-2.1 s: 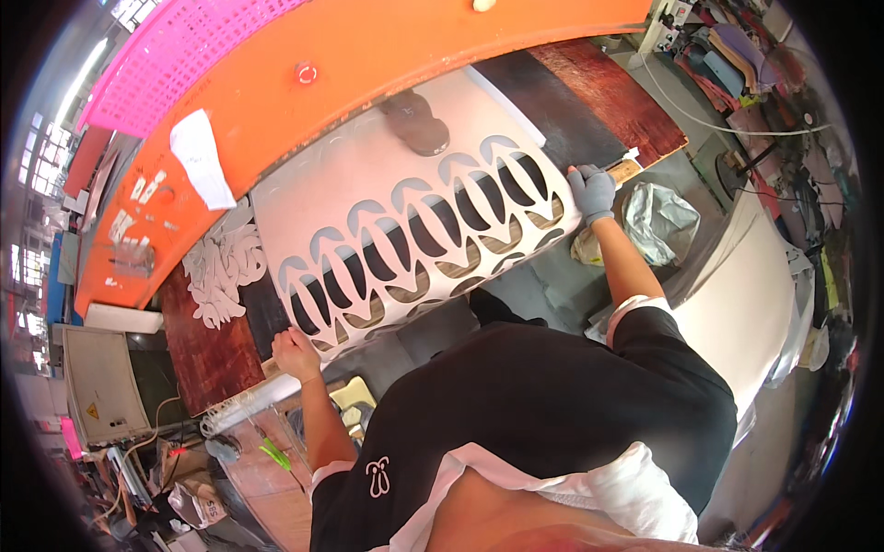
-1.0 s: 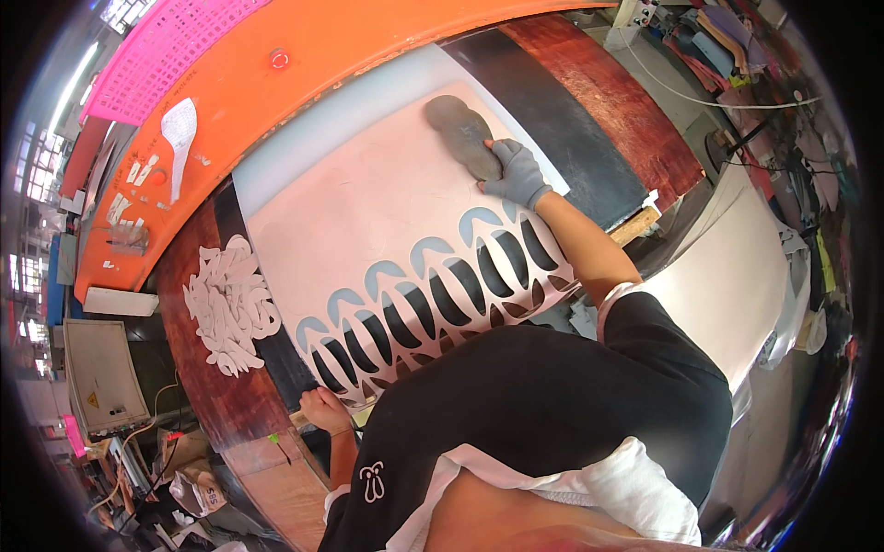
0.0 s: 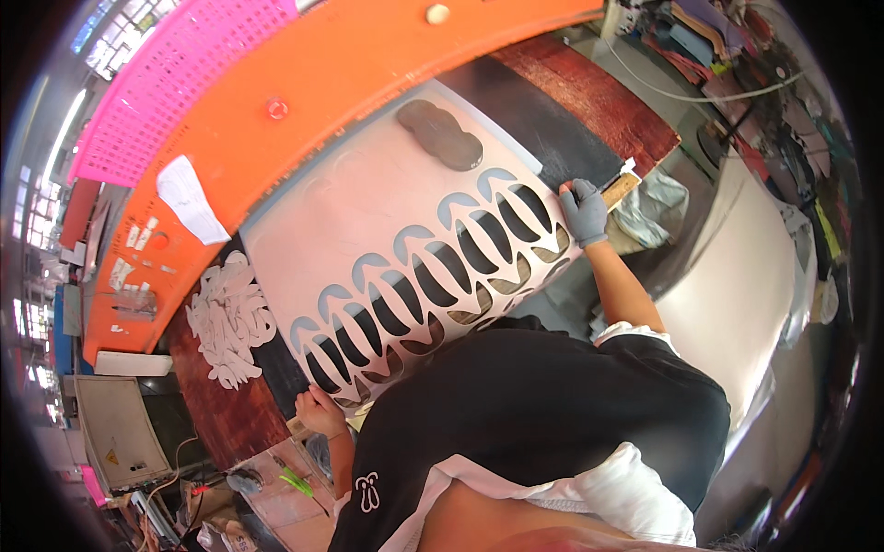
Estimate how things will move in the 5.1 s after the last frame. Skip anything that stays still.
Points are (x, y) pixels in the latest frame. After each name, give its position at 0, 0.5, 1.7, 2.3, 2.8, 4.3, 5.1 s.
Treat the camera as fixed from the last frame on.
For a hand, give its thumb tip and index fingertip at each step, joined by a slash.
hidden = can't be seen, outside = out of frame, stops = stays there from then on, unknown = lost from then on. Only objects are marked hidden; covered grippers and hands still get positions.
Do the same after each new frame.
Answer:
pink die-cut sheet: (407, 248) (407, 248) (407, 248) (407, 248) (407, 248) (304, 362) (312, 367)
grey sole-shaped weight: (439, 134) (439, 134) (439, 134) (439, 134) (469, 161) (551, 160) (551, 160)
black sliding press tray: (421, 228) (416, 243) (468, 191) (382, 251) (430, 262) (352, 310) (352, 310)
pale blue cutting board: (380, 200) (384, 206) hidden (344, 212) (385, 224) (312, 288) (312, 288)
small pink cut-out piece: hidden hidden hidden hidden hidden (460, 188) (416, 192)
left hand: (314, 388)/(320, 399) (288, 341)/(292, 351) (273, 338)/(275, 346) (304, 376)/(308, 385) (347, 421)/(352, 430) (245, 386)/(240, 387) (308, 305)/(311, 283)
right hand: (562, 189)/(567, 192) (513, 88)/(512, 94) (503, 180)/(508, 184) (507, 191)/(523, 160) (492, 187)/(497, 160) (356, 211)/(373, 221) (418, 186)/(427, 164)

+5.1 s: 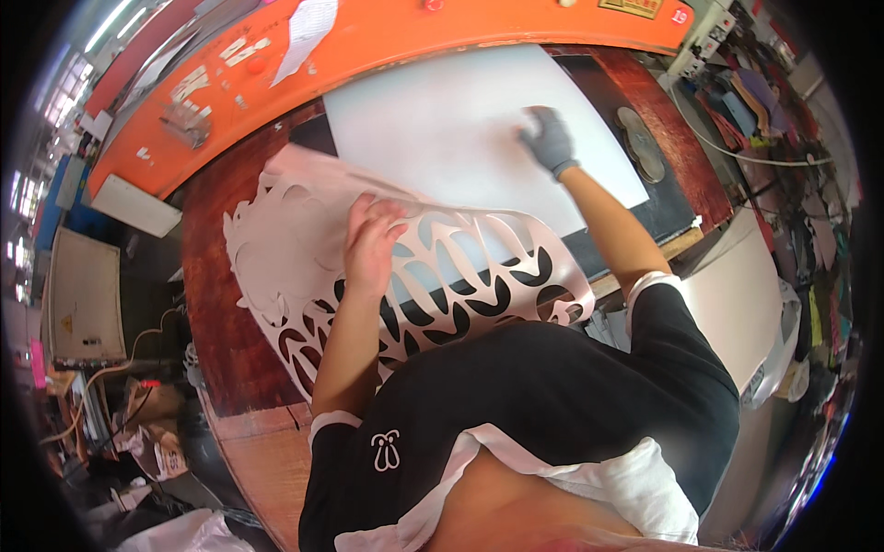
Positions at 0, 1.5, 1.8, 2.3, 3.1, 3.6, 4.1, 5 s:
pink die-cut sheet: (401, 269) (385, 254) (398, 275) (376, 264) (373, 251) (394, 246) (398, 235) (393, 243)
left hand: (376, 212)/(381, 190) (291, 193)/(277, 202) (316, 211)/(300, 217) (399, 200)/(379, 191) (410, 164)/(394, 157) (406, 151)/(388, 160) (377, 163)/(359, 173) (350, 213)/(315, 205)
right hand: (512, 133)/(524, 117) (425, 145)/(421, 148) (464, 172)/(426, 141) (433, 159)/(420, 171) (423, 121)/(410, 134) (480, 185)/(484, 189) (472, 160)/(468, 171) (475, 158)/(462, 168)

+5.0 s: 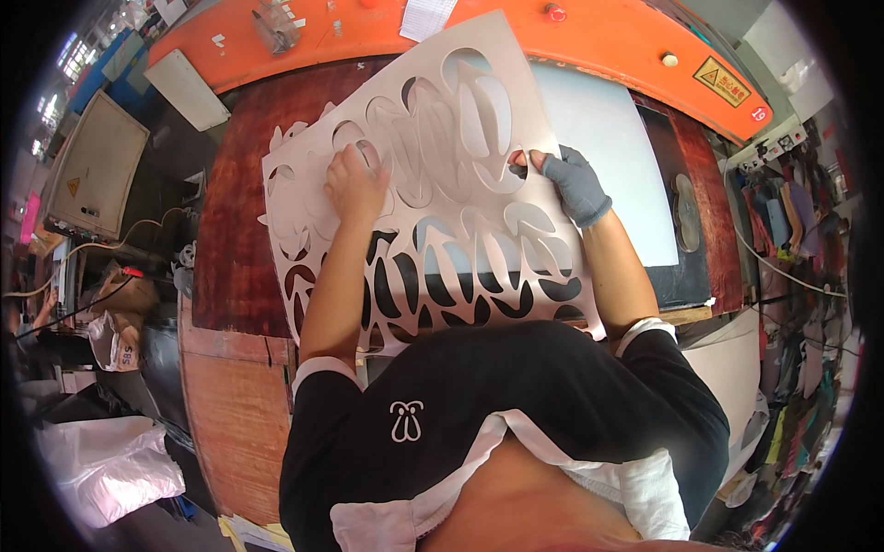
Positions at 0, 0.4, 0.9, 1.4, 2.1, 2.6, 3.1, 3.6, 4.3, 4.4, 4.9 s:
left hand: (390, 167)/(360, 148) (462, 178)/(441, 146) (442, 180)/(439, 147) (452, 191)/(454, 159) (435, 138)/(443, 139) (428, 140)/(419, 141) (367, 120)/(364, 125) (411, 114)/(402, 112) (458, 207)/(443, 197) (456, 210)/(443, 210) (380, 154)/(351, 138)
right hand: (534, 155)/(518, 161) (536, 170)/(519, 172) (561, 173)/(532, 168) (485, 130)/(469, 141) (461, 152)/(470, 164) (470, 141)/(487, 160) (466, 144)/(466, 146) (468, 145)/(456, 143) (477, 129)/(466, 140) (483, 128)/(474, 139) (488, 132)/(484, 146)

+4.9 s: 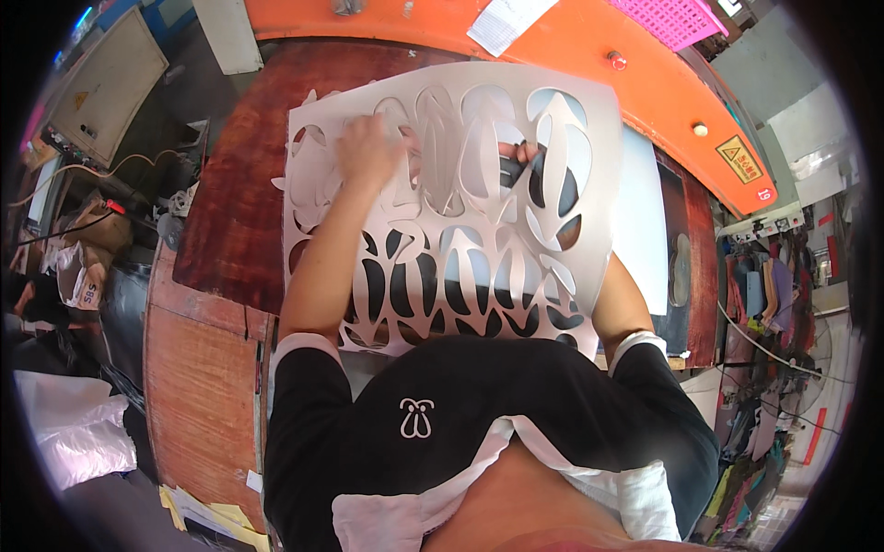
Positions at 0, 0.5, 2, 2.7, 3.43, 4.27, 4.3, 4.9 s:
pink die-cut sheet: (449, 221) (454, 222) (449, 216) (446, 217) (462, 223) (500, 229) (501, 230) (517, 256)
left hand: (407, 143)/(381, 120) (464, 161)/(434, 138) (410, 160)/(411, 155) (446, 151)/(453, 117) (377, 113)/(379, 112) (369, 164)/(358, 145) (363, 159)/(352, 142) (356, 140)/(337, 126)
right hand: (531, 149)/(522, 162) (529, 179)/(520, 185) (548, 172)/(538, 179) (521, 214)/(510, 226) (577, 186)/(564, 194) (648, 211)/(639, 226) (654, 214)/(647, 227) (654, 225)/(639, 234)

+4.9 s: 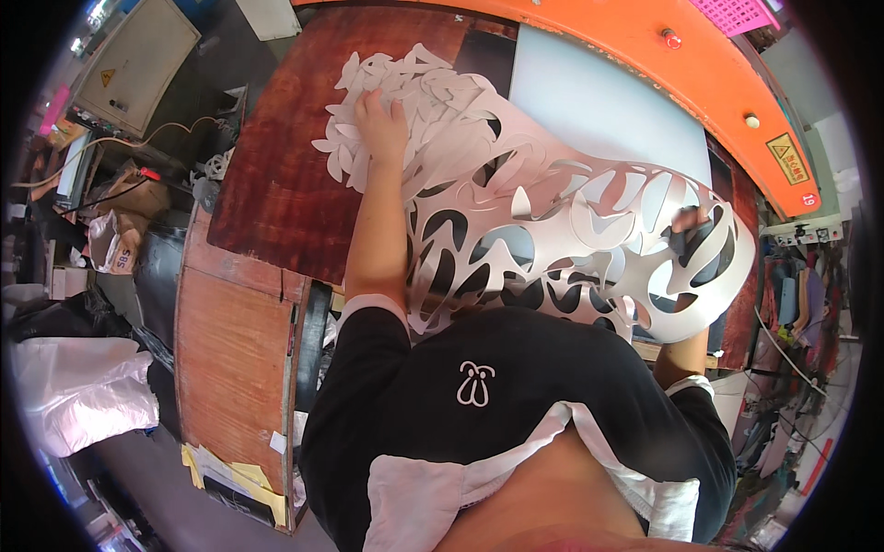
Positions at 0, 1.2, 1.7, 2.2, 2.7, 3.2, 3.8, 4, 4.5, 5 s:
pink die-cut sheet: (559, 228) (528, 204) (528, 204) (528, 204) (472, 272) (522, 241) (519, 255) (511, 266) (507, 266) (560, 285)
left hand: (396, 102)/(376, 88) (402, 102)/(393, 90) (343, 72)/(340, 64) (282, 136)/(282, 127) (352, 298)/(347, 291) (461, 312)/(459, 303) (478, 303)/(461, 291) (443, 312)/(423, 303) (405, 366)/(401, 363) (409, 304)/(406, 299)
right hand: (700, 211)/(684, 219) (459, 290)/(435, 264) (446, 172)/(445, 170) (463, 213)/(452, 189) (507, 241)/(477, 223) (549, 166)/(518, 151) (561, 173)/(529, 166) (532, 195)/(511, 191) (520, 198)/(499, 193) (592, 268)/(586, 237)

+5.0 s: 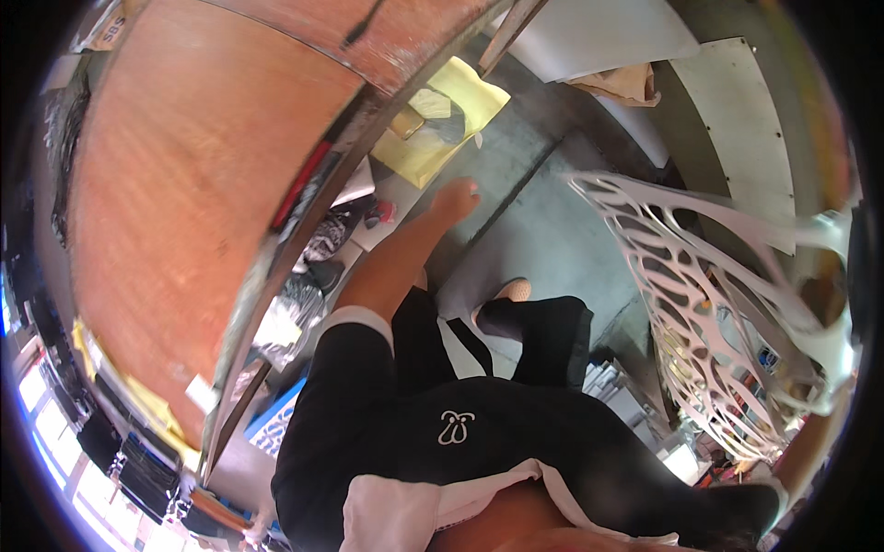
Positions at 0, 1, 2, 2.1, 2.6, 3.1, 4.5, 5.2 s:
pink die-cut sheet: (718, 310) hidden (774, 232) (794, 261) (820, 298) (820, 298) (733, 209) (836, 257)
small pink cut-out piece: (478, 139) (465, 145) (487, 270) (500, 278) (801, 351) hidden hidden hidden
left hand: (472, 193)/(469, 186) (465, 141)/(460, 135) (473, 251)/(479, 238) (479, 248)/(481, 239) (821, 320)/(805, 307) unknown

